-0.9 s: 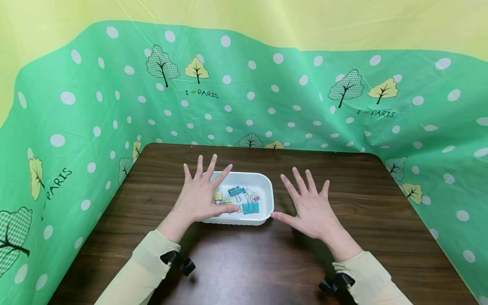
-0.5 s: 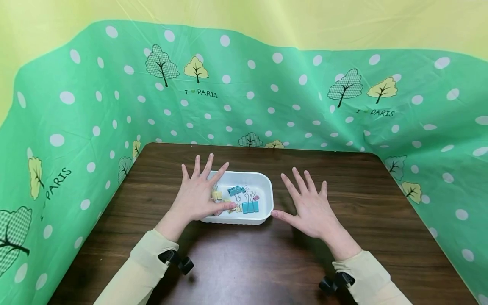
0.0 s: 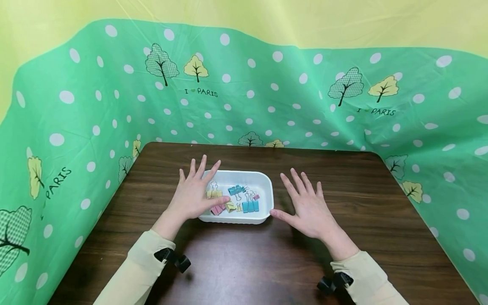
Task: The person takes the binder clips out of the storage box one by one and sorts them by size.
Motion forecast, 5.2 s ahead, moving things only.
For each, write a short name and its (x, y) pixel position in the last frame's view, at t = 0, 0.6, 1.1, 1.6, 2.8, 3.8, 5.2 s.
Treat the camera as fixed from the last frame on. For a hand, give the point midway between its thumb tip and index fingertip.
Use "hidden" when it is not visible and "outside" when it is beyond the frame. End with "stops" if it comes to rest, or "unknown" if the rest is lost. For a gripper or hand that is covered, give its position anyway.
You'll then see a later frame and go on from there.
left hand: (232, 179) (222, 175) (215, 173) (211, 172) (204, 176) unknown

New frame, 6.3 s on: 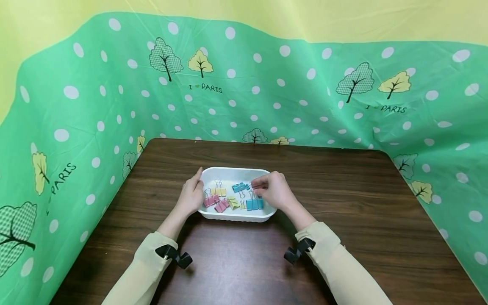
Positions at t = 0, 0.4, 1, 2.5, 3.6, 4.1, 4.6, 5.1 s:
large blue binder clip: (255, 204) (255, 204) (254, 203) (253, 201) (259, 196) (263, 192) (267, 189) (271, 188)
right hand: (260, 189) (260, 189) (259, 190) (260, 186) (266, 180) (271, 177) (275, 174) (279, 172)

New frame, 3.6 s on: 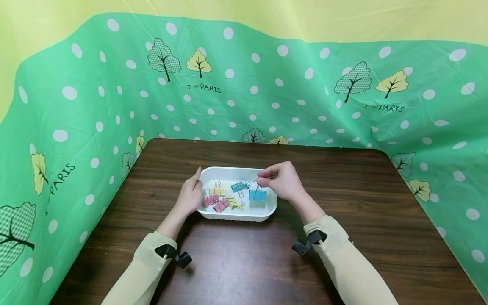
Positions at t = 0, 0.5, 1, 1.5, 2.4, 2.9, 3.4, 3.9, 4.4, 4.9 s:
large blue binder clip: (258, 195) (262, 192) (265, 189) (269, 187) (275, 186) (281, 185) (288, 187) (290, 190) (291, 193) (291, 196)
right hand: (265, 180) (270, 176) (274, 174) (277, 172) (285, 170) (291, 169) (299, 171) (300, 175) (300, 179) (300, 181)

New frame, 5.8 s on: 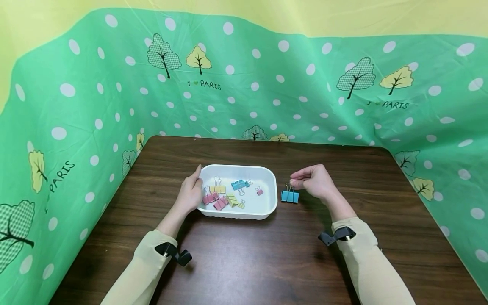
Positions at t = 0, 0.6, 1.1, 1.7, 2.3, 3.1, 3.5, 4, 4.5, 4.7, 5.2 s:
right hand: (299, 181) (299, 183) (300, 180) (301, 173) (293, 168) (282, 165) (275, 165) (258, 168) (248, 168) (245, 168) (239, 170)

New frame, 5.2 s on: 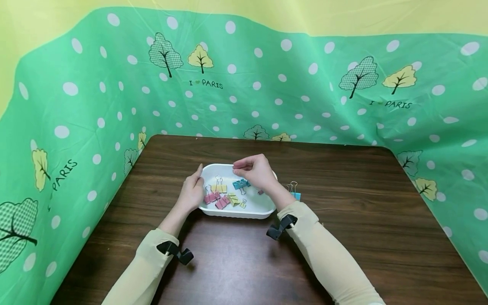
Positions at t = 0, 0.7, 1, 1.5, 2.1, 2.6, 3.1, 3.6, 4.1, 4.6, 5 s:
large yellow binder clip: (219, 188) (219, 188) (219, 188) (219, 188) (219, 188) (218, 189) (218, 186) (219, 183) (219, 180) (220, 174) (221, 171)
right hand: (240, 169) (230, 173) (228, 173) (227, 173) (224, 176) (223, 177) (224, 173) (224, 169) (225, 166) (225, 159) (227, 155)

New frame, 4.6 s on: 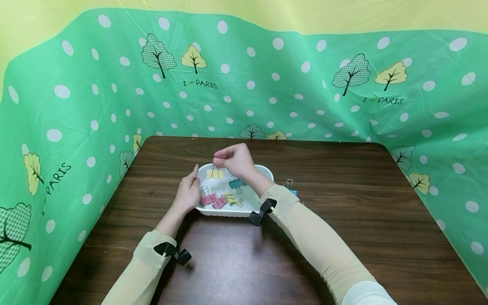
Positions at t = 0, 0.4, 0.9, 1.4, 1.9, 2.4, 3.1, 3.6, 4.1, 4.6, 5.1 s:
large yellow binder clip: (215, 174) (216, 170) (219, 168) (229, 164) (247, 162) (262, 160) (281, 158) (293, 160) (301, 164) (309, 171) (311, 181)
right hand: (221, 159) (222, 155) (225, 152) (235, 147) (255, 145) (272, 143) (292, 140) (303, 143) (312, 147) (320, 155) (321, 165)

